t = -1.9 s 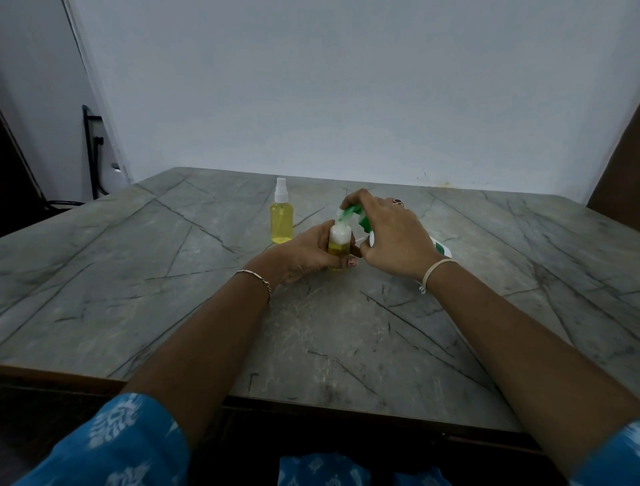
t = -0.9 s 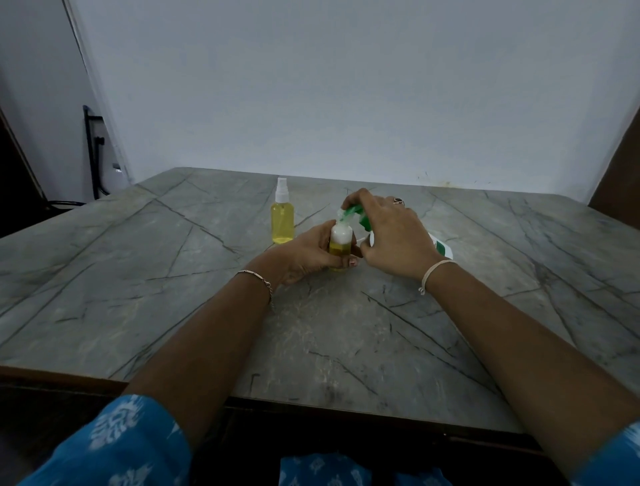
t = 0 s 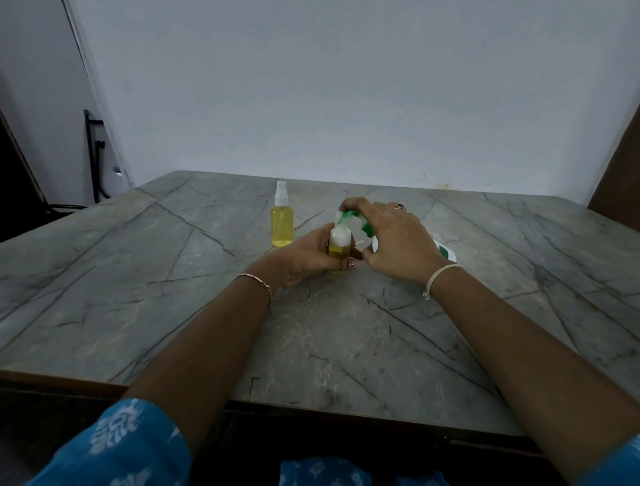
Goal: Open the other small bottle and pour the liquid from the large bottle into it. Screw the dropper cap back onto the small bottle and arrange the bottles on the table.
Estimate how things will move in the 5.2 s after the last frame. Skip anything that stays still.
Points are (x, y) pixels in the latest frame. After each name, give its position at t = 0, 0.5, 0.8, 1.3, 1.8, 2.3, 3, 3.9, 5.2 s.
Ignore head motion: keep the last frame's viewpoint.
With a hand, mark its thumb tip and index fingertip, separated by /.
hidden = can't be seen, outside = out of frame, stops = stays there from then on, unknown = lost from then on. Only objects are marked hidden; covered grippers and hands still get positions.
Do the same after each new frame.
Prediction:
large white pump bottle with green top: (403, 248) (403, 249) (401, 246) (403, 246) (403, 246) (403, 246) (401, 245) (407, 244) (440, 227)
right hand: (363, 248)/(347, 205) (367, 247)/(338, 200) (363, 246)/(344, 208) (363, 246)/(345, 206) (362, 248)/(347, 208) (364, 247)/(346, 207) (363, 244)/(346, 207) (369, 242)/(356, 179) (419, 200)/(449, 159)

